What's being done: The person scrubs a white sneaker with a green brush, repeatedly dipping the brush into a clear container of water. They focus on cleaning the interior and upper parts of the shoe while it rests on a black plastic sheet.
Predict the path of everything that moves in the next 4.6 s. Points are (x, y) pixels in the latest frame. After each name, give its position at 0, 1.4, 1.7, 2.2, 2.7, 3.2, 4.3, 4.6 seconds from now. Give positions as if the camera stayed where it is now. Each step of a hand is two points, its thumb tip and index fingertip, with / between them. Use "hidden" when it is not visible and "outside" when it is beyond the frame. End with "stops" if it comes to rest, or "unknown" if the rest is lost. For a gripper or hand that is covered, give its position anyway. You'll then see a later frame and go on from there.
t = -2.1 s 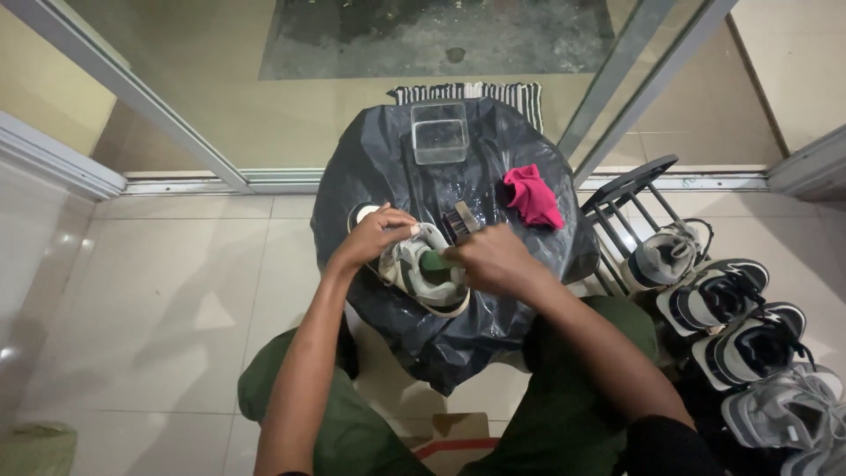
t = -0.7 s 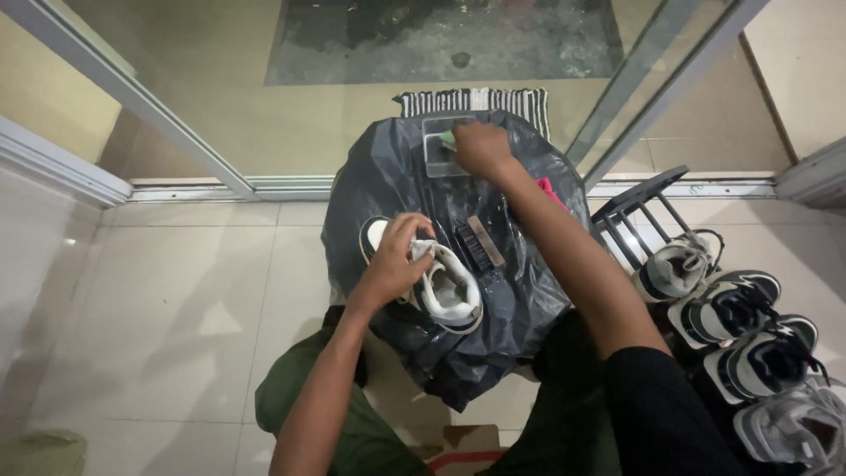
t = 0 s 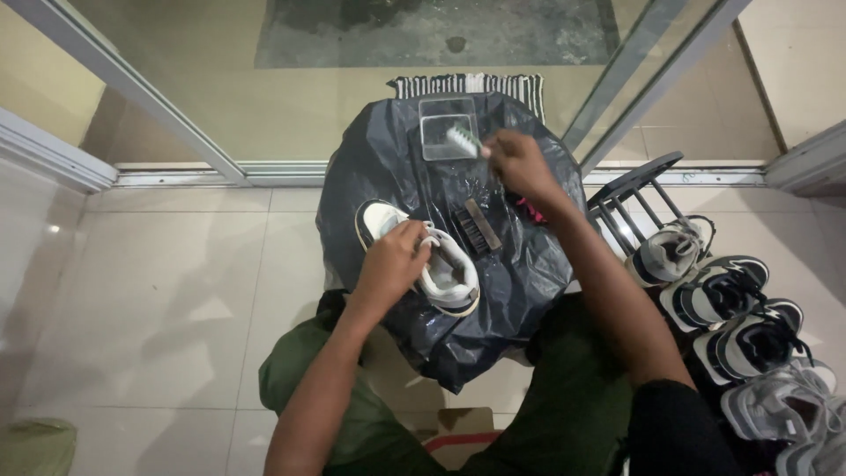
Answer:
white sneaker with black trim: (426, 260) (425, 262) (427, 262) (428, 262) (427, 261) (407, 256) (416, 259) (416, 255)
green scrub brush: (468, 141) (466, 249) (453, 256) (465, 250) (497, 208) (490, 203) (470, 249) (460, 293)
left hand: (426, 248)/(425, 242) (434, 239)/(428, 235) (433, 244)/(426, 242) (433, 250)/(428, 250) (424, 242)/(418, 245) (387, 247)/(422, 236) (418, 301)/(413, 294) (420, 332)/(418, 305)
right hand: (490, 157)/(481, 159) (502, 260)/(494, 256) (484, 262)/(473, 259) (501, 256)/(484, 249) (516, 222)/(510, 205) (509, 220)/(504, 203) (488, 264)/(481, 243) (476, 293)/(471, 284)

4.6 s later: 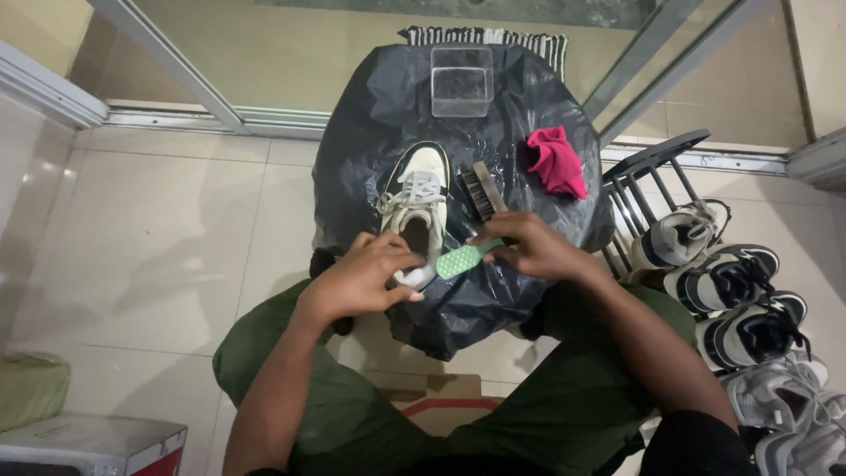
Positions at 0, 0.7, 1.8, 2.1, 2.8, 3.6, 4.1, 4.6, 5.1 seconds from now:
green scrub brush: (463, 259) (451, 252) (453, 227) (456, 219) (451, 247) (449, 248) (448, 246) (448, 234) (447, 197)
left hand: (417, 297)/(417, 269) (410, 300)/(413, 268) (411, 301)/(410, 281) (412, 297)/(408, 287) (410, 299)/(405, 287) (409, 300)/(403, 287) (408, 299)/(407, 285) (409, 300)/(403, 286) (394, 252)/(403, 239)
right hand: (479, 260)/(475, 251) (498, 261)/(471, 242) (492, 259)/(478, 224) (485, 234)/(481, 227) (482, 240)/(478, 244) (484, 241)/(472, 244) (484, 243)/(470, 241) (486, 232)/(478, 237) (482, 197)/(474, 201)

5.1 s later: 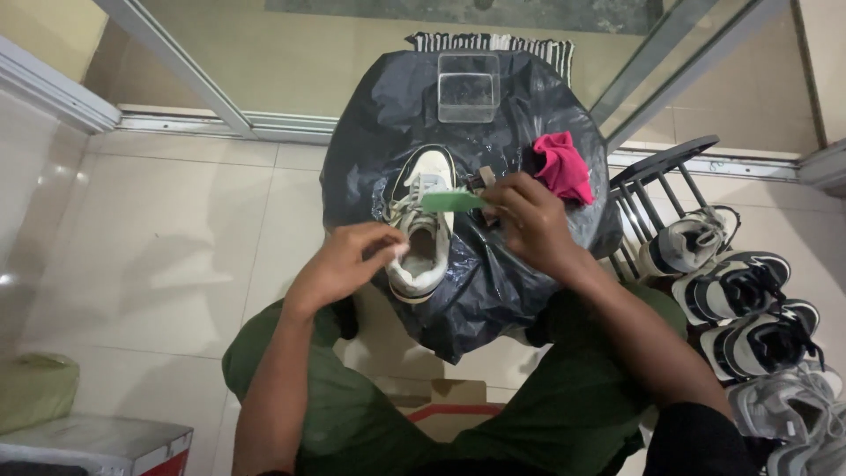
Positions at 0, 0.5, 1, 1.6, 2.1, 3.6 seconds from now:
green scrub brush: (453, 201) (420, 237) (406, 239) (411, 248) (413, 234) (414, 226)
left hand: (400, 255)/(410, 242) (388, 252)/(390, 239) (388, 254)/(393, 244) (394, 253)/(400, 247) (392, 253)/(397, 251) (392, 252)/(396, 255)
right hand: (489, 201)/(481, 205) (443, 214)/(447, 228) (435, 209)/(428, 221) (419, 224)/(420, 242) (432, 205)/(438, 220) (445, 193)/(434, 209)

